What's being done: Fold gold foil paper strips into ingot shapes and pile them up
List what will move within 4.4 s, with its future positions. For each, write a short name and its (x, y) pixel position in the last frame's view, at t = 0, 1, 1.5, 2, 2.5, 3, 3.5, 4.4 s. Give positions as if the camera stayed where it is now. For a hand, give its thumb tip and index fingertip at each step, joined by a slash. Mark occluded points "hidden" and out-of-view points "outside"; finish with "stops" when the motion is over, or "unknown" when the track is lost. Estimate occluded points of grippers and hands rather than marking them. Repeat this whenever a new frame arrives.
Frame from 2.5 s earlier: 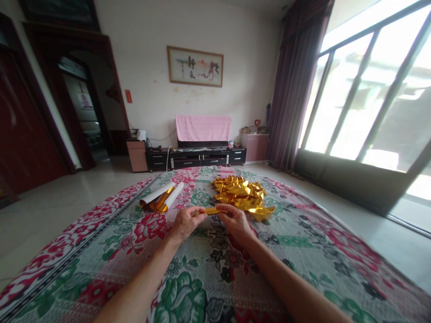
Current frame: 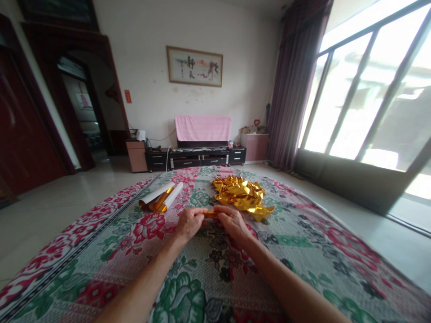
left hand: (202, 215)/(208, 210) (198, 211)/(204, 207) (201, 209)/(205, 206) (199, 209)/(204, 207) stops
right hand: (220, 215)/(212, 208) (214, 209)/(208, 206) stops

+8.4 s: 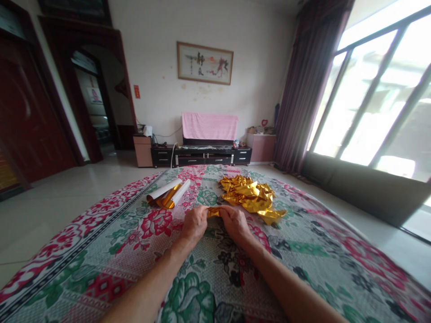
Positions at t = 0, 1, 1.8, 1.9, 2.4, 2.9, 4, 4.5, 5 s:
right hand: (222, 210)/(215, 213) (221, 208)/(215, 206) (221, 207)/(215, 206) (221, 207)/(215, 206) (221, 208)/(215, 207) (220, 209)/(214, 207) (221, 209)/(213, 208) (221, 209)/(213, 209) (225, 205)/(219, 202)

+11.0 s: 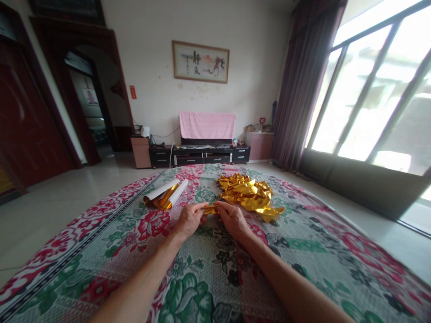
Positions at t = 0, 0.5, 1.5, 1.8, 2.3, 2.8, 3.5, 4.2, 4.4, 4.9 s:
left hand: (204, 209)/(208, 203) (206, 209)/(210, 205) (203, 208)/(209, 204) (205, 209)/(210, 205) (205, 209)/(210, 205) (204, 208)/(210, 204) (202, 204)/(206, 211) (200, 205)/(203, 216) (199, 205)/(204, 199) (204, 213)/(209, 214)
right hand: (218, 207)/(212, 204) (218, 206)/(213, 204) (218, 208)/(211, 206) (218, 207)/(211, 207) (219, 207)/(211, 208) (218, 208)/(212, 213) (226, 202)/(220, 200) (225, 210)/(218, 211) stops

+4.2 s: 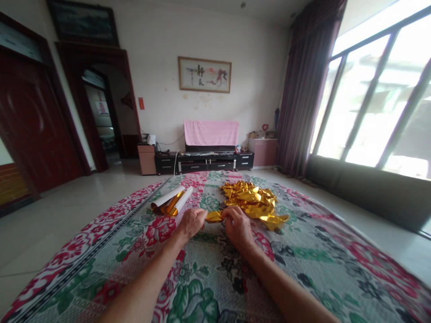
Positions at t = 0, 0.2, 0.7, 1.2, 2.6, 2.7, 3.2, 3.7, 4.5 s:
folded gold foil strip: (214, 216) (216, 215) (218, 217) (222, 217) (225, 207) (220, 202) (217, 193) stops
left hand: (205, 212)/(208, 222) (203, 212)/(209, 206) (208, 220)/(213, 221) (211, 220)/(215, 222) (210, 210)/(215, 210) (205, 206)/(211, 206) (206, 194)/(211, 193) stops
right hand: (229, 217)/(222, 217) (231, 218)/(224, 217) (231, 217)/(224, 218) (236, 219)/(229, 206) (245, 218)/(238, 203) (239, 218)/(232, 207) (231, 215)/(224, 216) (231, 215)/(224, 216) (221, 219)/(215, 218)

